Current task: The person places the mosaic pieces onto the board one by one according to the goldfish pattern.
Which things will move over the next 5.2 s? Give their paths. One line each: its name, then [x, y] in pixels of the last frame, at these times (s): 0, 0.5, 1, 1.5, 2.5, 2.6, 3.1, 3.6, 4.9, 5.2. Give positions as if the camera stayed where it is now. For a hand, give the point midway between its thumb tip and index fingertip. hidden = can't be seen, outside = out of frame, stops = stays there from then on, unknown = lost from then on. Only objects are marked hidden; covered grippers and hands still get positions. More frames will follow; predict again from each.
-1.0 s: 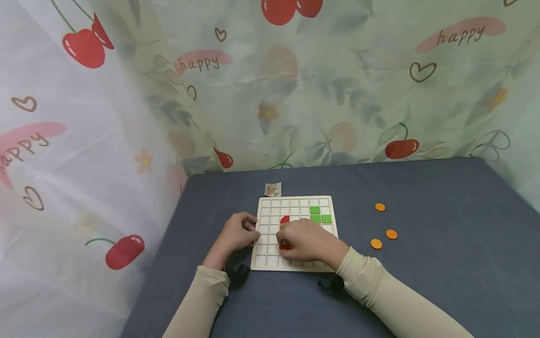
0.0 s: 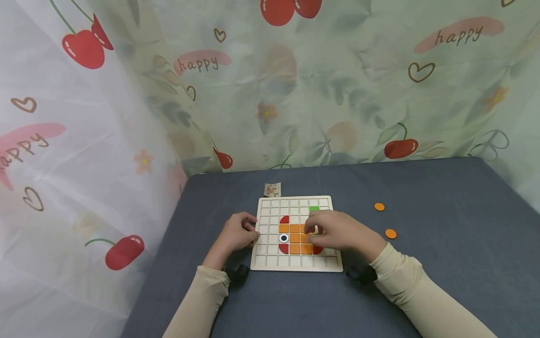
orange round mosaic piece: [375, 243] [375, 243] [375, 243] [349, 237] [279, 246] [276, 247] stops
right hand: [307, 236] [359, 239] [366, 242] [344, 237] [277, 245] [275, 246] [273, 247] [287, 240] [380, 232] [381, 233]

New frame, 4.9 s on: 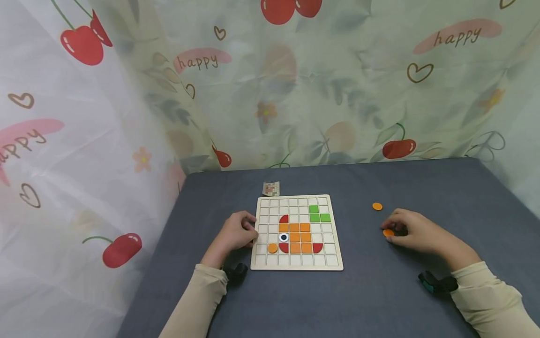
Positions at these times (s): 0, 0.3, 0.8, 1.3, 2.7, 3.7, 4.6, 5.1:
orange round mosaic piece: [388, 233] [388, 234] [351, 222] [289, 226] [262, 238] stops
right hand: [378, 232] [379, 233] [345, 224] [286, 225] [268, 233] [366, 203] [369, 207] [361, 205]

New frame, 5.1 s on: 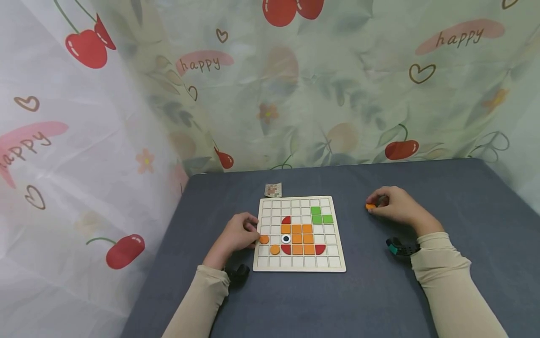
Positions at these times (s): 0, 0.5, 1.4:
orange round mosaic piece: [370, 207] [315, 209] [268, 221]
right hand: [363, 206] [311, 210] [266, 221]

